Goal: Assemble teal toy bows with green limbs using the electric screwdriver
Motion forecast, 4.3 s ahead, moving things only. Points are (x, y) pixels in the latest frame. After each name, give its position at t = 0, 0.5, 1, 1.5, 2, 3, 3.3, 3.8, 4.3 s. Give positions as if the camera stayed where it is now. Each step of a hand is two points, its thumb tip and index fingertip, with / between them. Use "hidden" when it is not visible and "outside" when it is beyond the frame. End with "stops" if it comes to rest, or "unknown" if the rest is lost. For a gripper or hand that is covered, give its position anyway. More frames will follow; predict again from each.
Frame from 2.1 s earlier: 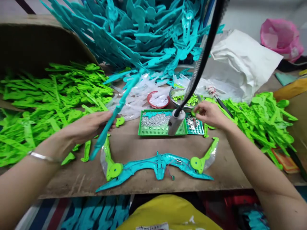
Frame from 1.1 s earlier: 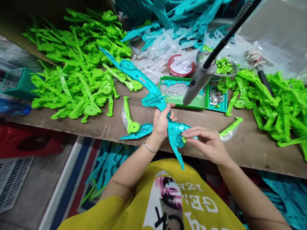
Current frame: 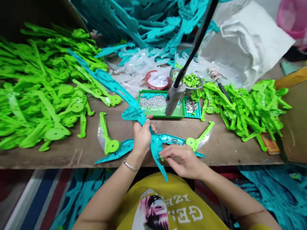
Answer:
teal bow cover shell: (137, 113) (127, 127) (137, 156) (139, 157) (141, 160) (136, 109) stops
small green peg: (162, 158) (125, 187) hidden hidden hidden hidden hidden hidden hidden
small green peg: hidden hidden (139, 114) (140, 115) (142, 118) (169, 100) hidden hidden hidden
small wired switch: (169, 155) (169, 155) (169, 155) (169, 155) (169, 155) (169, 155) (169, 151) (168, 145) (162, 137)
left hand: (153, 117)/(150, 117) (136, 126)/(138, 122) (140, 162)/(140, 142) (142, 162)/(141, 143) (144, 166)/(145, 147) (129, 118)/(134, 108) (123, 116)/(122, 105) (163, 150)/(168, 136) (162, 139)/(163, 128)
right hand: (170, 157)/(163, 156) (195, 116)/(194, 114) (143, 119)/(135, 116) (144, 120)/(140, 117) (147, 122)/(143, 123) (192, 138)/(192, 135) (170, 157)/(168, 154) (169, 145)/(167, 142) (163, 137)/(162, 137)

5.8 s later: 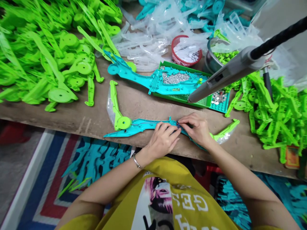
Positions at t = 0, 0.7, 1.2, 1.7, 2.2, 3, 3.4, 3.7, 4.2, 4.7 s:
teal bow cover shell: (154, 82) (154, 82) (154, 82) (154, 82) (154, 82) (154, 82) (154, 82) (154, 82) (154, 82) (68, 50)
left hand: (178, 138)/(181, 130) (179, 140)/(181, 130) (179, 141)/(181, 131) (151, 131)/(157, 124) (167, 135)/(175, 129) (174, 127)/(176, 127) (175, 132)/(179, 129) (177, 139)/(179, 128) (178, 142)/(178, 130) (175, 139)/(177, 129)
right hand: (180, 123)/(178, 124) (181, 123)/(179, 124) (176, 121)/(178, 121) (177, 126)/(175, 122) (179, 126)/(177, 120) (179, 126)/(179, 121) (179, 126)/(179, 118) (183, 126)/(181, 119) (163, 91)/(159, 74) (105, 72)/(99, 78)

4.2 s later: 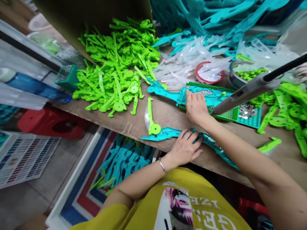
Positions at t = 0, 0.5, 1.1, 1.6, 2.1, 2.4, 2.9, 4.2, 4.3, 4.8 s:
teal bow cover shell: (181, 97) (146, 82) (266, 153) (254, 144) (211, 132) (206, 132) (200, 142) (193, 141) stops
left hand: (202, 152)/(202, 139) (199, 148)/(200, 139) (198, 146)/(202, 138) (198, 147)/(202, 138) (198, 150)/(200, 144) (198, 150)/(200, 144) (200, 156)/(197, 149) (180, 141)/(185, 128) (179, 139)/(185, 128) (192, 131)/(183, 131)
right hand: (188, 104)/(186, 91) (165, 92)/(155, 95) (265, 166)/(261, 152) (256, 155)/(250, 139) (215, 141)/(211, 131) (212, 140)/(207, 128) (207, 146)/(199, 134) (202, 146)/(197, 129) (202, 146)/(198, 129) (202, 146)/(200, 127)

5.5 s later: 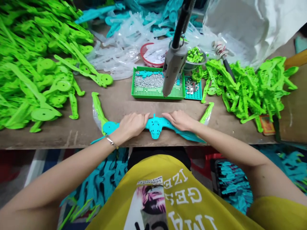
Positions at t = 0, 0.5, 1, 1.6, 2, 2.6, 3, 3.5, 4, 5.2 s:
teal bow cover shell: (155, 125) (154, 119) (158, 118) (158, 117) (155, 121) (166, 120) (166, 124) (166, 123) (161, 123) (164, 119)
teal bow body with green limbs: (155, 128) (155, 128) (160, 119) (158, 119) (155, 122) (164, 123) (162, 126) (160, 125) (153, 124) (160, 121)
left hand: (149, 115)/(140, 123) (164, 121)/(160, 125) (190, 125)/(186, 128) (192, 126)/(187, 128) (193, 127)/(189, 126) (159, 141)/(160, 144) (114, 122)/(122, 126) (132, 130)/(130, 125) (126, 141)/(129, 125) (131, 131)/(130, 137)
right hand: (164, 116)/(168, 120) (177, 113)/(178, 117) (195, 114)/(195, 117) (198, 136)/(198, 146) (160, 111)/(161, 114) (133, 111)/(142, 116) (141, 119)/(150, 124) (139, 125)/(148, 129) (136, 125)/(147, 131) (131, 116)/(143, 123)

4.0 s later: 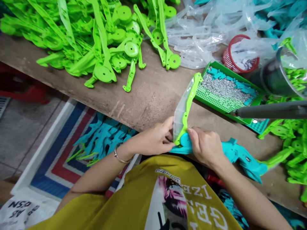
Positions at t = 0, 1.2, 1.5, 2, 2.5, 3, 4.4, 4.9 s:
teal bow cover shell: (230, 150) (224, 142) (224, 139) (223, 135) (224, 135) (221, 134) (222, 139) (218, 135)
teal bow body with green limbs: (230, 153) (227, 146) (229, 143) (230, 140) (231, 139) (227, 136) (222, 142) (220, 137)
grey electric screwdriver: (276, 111) (276, 111) (276, 111) (276, 111) (283, 107) (272, 86) (217, 119) (276, 76)
left hand: (178, 147)/(183, 128) (181, 134)/(174, 137) (177, 129)/(173, 132) (176, 121)/(173, 120) (175, 119)/(173, 119) (175, 119)/(174, 119) (174, 119)/(175, 123) (174, 118)/(174, 120)
right hand: (188, 130)/(189, 137) (182, 115)/(185, 125) (182, 111)/(185, 120) (186, 107)/(188, 112) (260, 105)/(286, 97) (243, 71)/(247, 70) (171, 118)/(172, 121) (237, 68)/(231, 63)

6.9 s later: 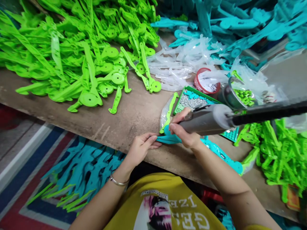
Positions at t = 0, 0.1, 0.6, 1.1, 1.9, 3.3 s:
grey electric screwdriver: (206, 121) (200, 122) (293, 127) (261, 116) outside outside
left hand: (159, 137)/(159, 137) (159, 137)/(159, 137) (152, 136)/(150, 135) (142, 133)/(136, 125) (223, 173)/(232, 156) (233, 138)/(229, 137)
right hand: (169, 125)/(171, 126) (167, 128)/(170, 128) (242, 117)/(246, 111) (236, 110)/(237, 108) (303, 163)/(303, 156) (296, 176)/(294, 166)

